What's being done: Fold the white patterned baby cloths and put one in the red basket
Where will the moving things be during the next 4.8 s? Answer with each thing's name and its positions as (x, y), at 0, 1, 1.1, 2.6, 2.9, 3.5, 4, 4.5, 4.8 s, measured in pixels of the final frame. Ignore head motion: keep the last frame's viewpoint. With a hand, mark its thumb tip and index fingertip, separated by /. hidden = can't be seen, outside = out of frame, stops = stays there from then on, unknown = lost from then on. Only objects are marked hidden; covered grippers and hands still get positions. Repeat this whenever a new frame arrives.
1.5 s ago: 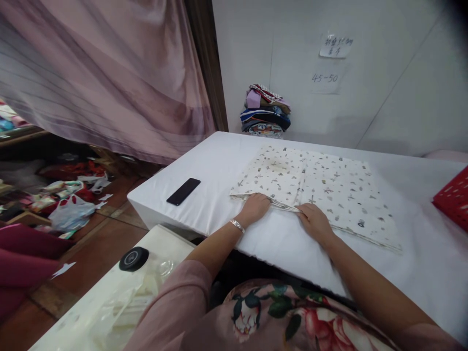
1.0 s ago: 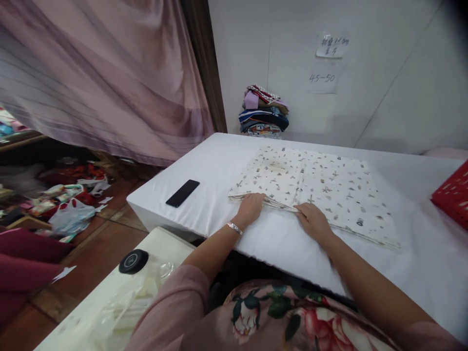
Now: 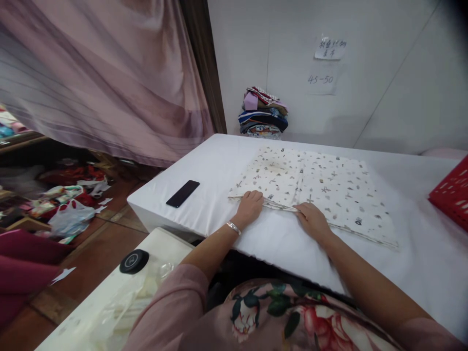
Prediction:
white patterned baby cloth: (311, 185) (308, 184) (308, 184) (305, 183) (306, 183) (307, 184) (305, 184) stops
left hand: (260, 204)/(262, 205) (267, 205)/(270, 206) (270, 207)/(272, 207) (267, 205)/(272, 206) (267, 209)/(270, 208) (260, 205)/(264, 207) (259, 208)/(265, 206) (259, 208)/(266, 200) (259, 208)/(265, 202)
right hand: (297, 212)/(293, 209) (297, 212)/(292, 209) (297, 211)/(292, 208) (297, 211)/(293, 209) (297, 211)/(293, 208) (296, 211)/(292, 210) (296, 214)/(291, 211) (277, 209)/(272, 205) (265, 207)/(263, 206)

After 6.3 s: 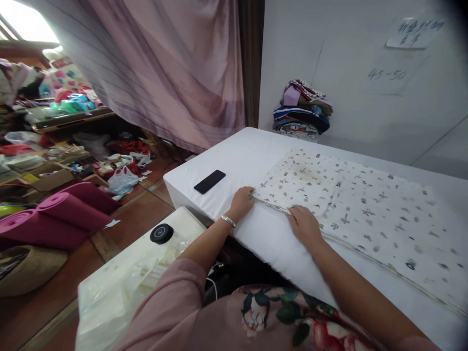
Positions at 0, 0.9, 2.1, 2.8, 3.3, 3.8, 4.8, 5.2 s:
left hand: (250, 199)/(254, 191) (255, 192)/(256, 195) (254, 196)/(253, 191) (250, 198)/(252, 195) (251, 199)/(254, 196) (250, 199)/(252, 195) (257, 199)/(258, 200) (258, 201)/(257, 204)

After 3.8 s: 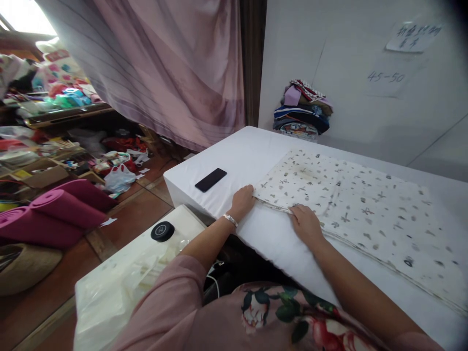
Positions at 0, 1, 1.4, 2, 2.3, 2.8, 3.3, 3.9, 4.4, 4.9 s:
left hand: (251, 197)/(253, 194) (259, 197)/(259, 198) (260, 199)/(259, 202) (262, 200)/(264, 201) (264, 200)/(264, 202) (267, 202)/(270, 201) (266, 205)/(267, 206) (273, 205)/(273, 206) (270, 203)/(273, 203) (266, 207)/(272, 206)

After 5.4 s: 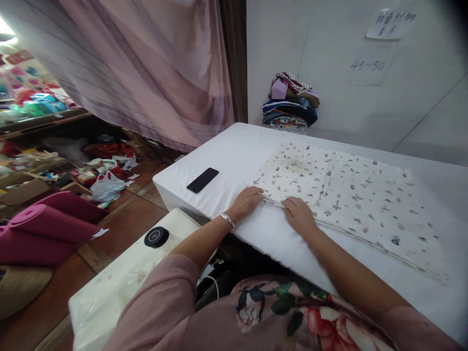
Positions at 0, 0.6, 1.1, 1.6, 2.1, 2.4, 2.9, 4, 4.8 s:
left hand: (262, 200)/(262, 201) (262, 201)/(265, 198) (267, 201)/(268, 200) (268, 202)/(268, 203) (267, 207)/(272, 202) (268, 204)/(270, 202) (262, 203)/(264, 198) (242, 192)/(246, 189) (249, 195)/(251, 198)
right hand: (285, 207)/(281, 205) (285, 207)/(281, 205) (285, 208)/(281, 206) (285, 208)/(281, 205) (285, 208)/(280, 205) (285, 208)/(281, 206) (272, 203)/(269, 200) stops

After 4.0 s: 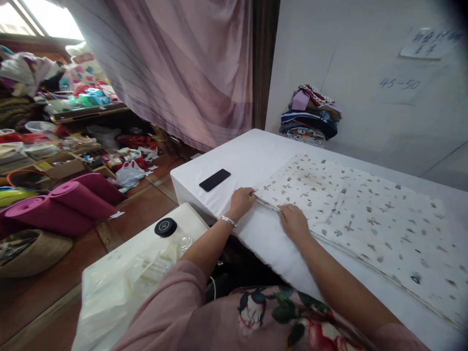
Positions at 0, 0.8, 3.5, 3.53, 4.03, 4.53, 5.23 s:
white patterned baby cloth: (347, 208) (348, 207) (338, 199) (340, 198) (338, 198) (338, 207) (339, 207)
left hand: (252, 196)/(255, 194) (258, 201)/(260, 203) (259, 191)/(254, 191) (259, 191)/(254, 192) (260, 191)/(253, 195) (260, 197)/(254, 201) (281, 190)/(276, 179)
right hand: (280, 212)/(278, 208) (280, 212)/(278, 208) (443, 299)/outside (442, 299)/(466, 322) (462, 300)/(465, 304) outside (371, 228)/(374, 219)

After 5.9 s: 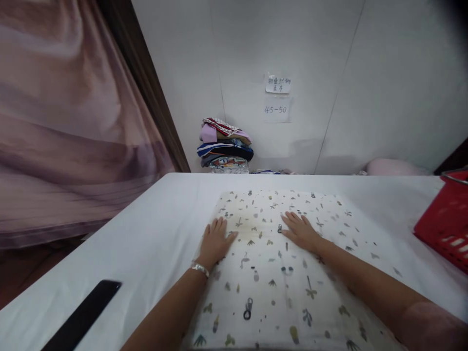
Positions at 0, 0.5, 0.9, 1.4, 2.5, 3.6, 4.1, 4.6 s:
white patterned baby cloth: (282, 249) (281, 246) (281, 247) (282, 248) (284, 248) (288, 250) (290, 256) (294, 263)
left hand: (234, 234)/(225, 221) (231, 235)/(224, 221) (230, 236)/(225, 223) (233, 235)/(225, 221) (235, 199)/(227, 196) (222, 260)/(217, 244) (191, 305)/(179, 287) (186, 323)/(176, 305)
right hand: (281, 230)/(281, 216) (291, 203)/(291, 197) (305, 198)/(305, 193) (281, 201)/(281, 192) (275, 202)/(276, 196) (346, 252)/(344, 240) (400, 315)/(382, 298) (361, 332)/(343, 290)

